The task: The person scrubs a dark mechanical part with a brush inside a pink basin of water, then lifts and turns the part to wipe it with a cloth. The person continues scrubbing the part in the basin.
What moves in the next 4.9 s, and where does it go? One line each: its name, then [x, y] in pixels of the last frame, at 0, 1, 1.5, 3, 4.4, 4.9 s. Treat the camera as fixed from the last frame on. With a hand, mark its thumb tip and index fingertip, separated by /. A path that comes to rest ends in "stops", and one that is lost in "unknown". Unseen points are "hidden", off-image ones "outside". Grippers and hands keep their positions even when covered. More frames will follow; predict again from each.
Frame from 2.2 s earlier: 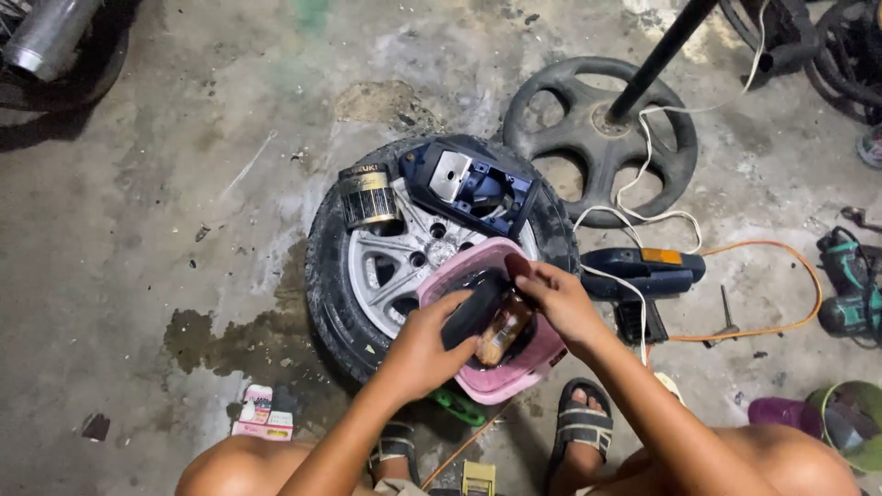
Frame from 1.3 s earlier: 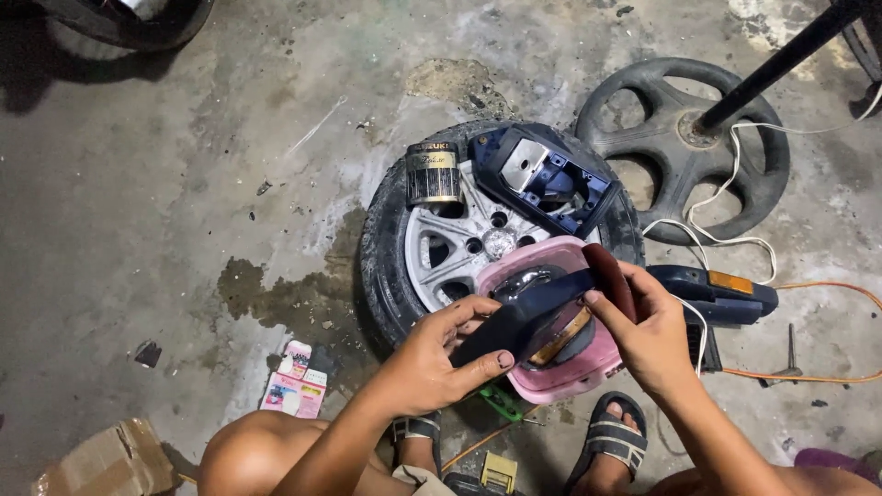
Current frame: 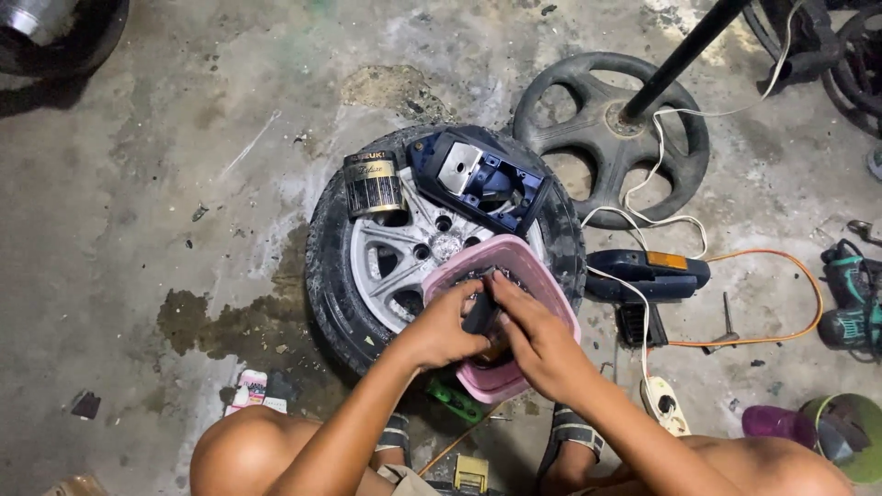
red and grey sandpaper piece: [496, 287] [499, 279] [499, 282] hidden [562, 285] [586, 310]
left hand: [484, 341]/[483, 287] [492, 335]/[499, 301] [490, 341]/[497, 307] [452, 364]/[473, 316] [472, 327]/[427, 331] [456, 330]/[411, 339]
right hand: [504, 320]/[487, 287] [511, 308]/[492, 280] [511, 311]/[490, 280] [516, 304]/[507, 290] [559, 278]/[551, 277] [589, 307]/[566, 288]

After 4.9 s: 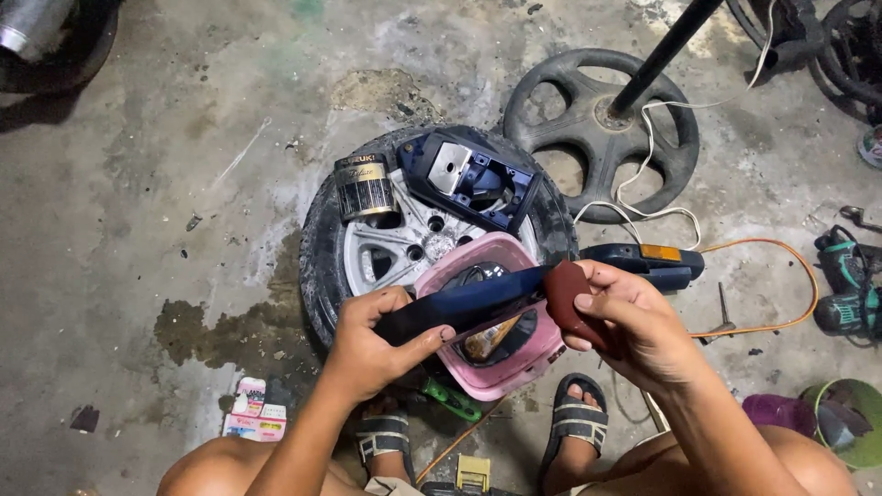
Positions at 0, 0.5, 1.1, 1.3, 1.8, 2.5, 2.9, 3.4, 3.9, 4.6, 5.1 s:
dark blue glossy plastic cover: [466, 304] [473, 302] [469, 309] [473, 308] [481, 290] [472, 364] [469, 372] [470, 377] [485, 368] stops
red and grey sandpaper piece: [573, 303] [586, 308] [552, 338] [555, 340] [529, 349] [517, 331] [513, 341] [514, 345] [513, 351] [515, 353] [514, 359]
left hand: [446, 327]/[402, 338] [456, 333]/[397, 339] [458, 337]/[397, 340] [459, 336]/[401, 342] [458, 320]/[448, 277] [477, 333]/[503, 304] [478, 341]/[506, 310] [468, 351]/[497, 328] [461, 356]/[493, 335] stops
right hand: [576, 300]/[553, 281] [587, 308]/[570, 319] [554, 371]/[544, 366] [558, 371]/[548, 372] [540, 366]/[545, 376] [542, 342]/[521, 353] [548, 346]/[519, 371] [518, 374]/[565, 382] [522, 398]/[577, 312] [522, 405]/[577, 313] [529, 426]/[587, 306]

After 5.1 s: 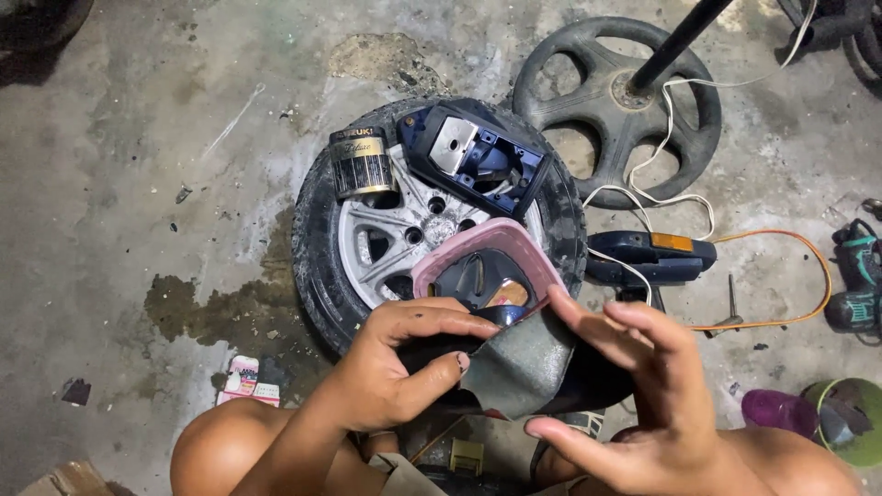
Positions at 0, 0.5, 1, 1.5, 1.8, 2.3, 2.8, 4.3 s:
dark blue glossy plastic cover: [489, 379] [496, 379] [505, 402] [503, 405] [497, 404] [483, 385] [480, 294] [482, 293]
red and grey sandpaper piece: [521, 365] [523, 364] [517, 353] [509, 354] [507, 354] [502, 342] [554, 268] hidden
left hand: [465, 354]/[495, 335] [471, 355]/[501, 339] [471, 344]/[500, 320] [465, 344]/[498, 320] [458, 340]/[502, 320] [458, 328]/[504, 309] [466, 304]/[482, 271] [487, 306]/[469, 266]
right hand: [533, 437]/[606, 312] [564, 401]/[603, 322] [559, 389]/[581, 307] [565, 347]/[538, 300] [553, 364]/[540, 299] [552, 346]/[534, 291] [550, 268]/[552, 263] [524, 294]/[495, 261]

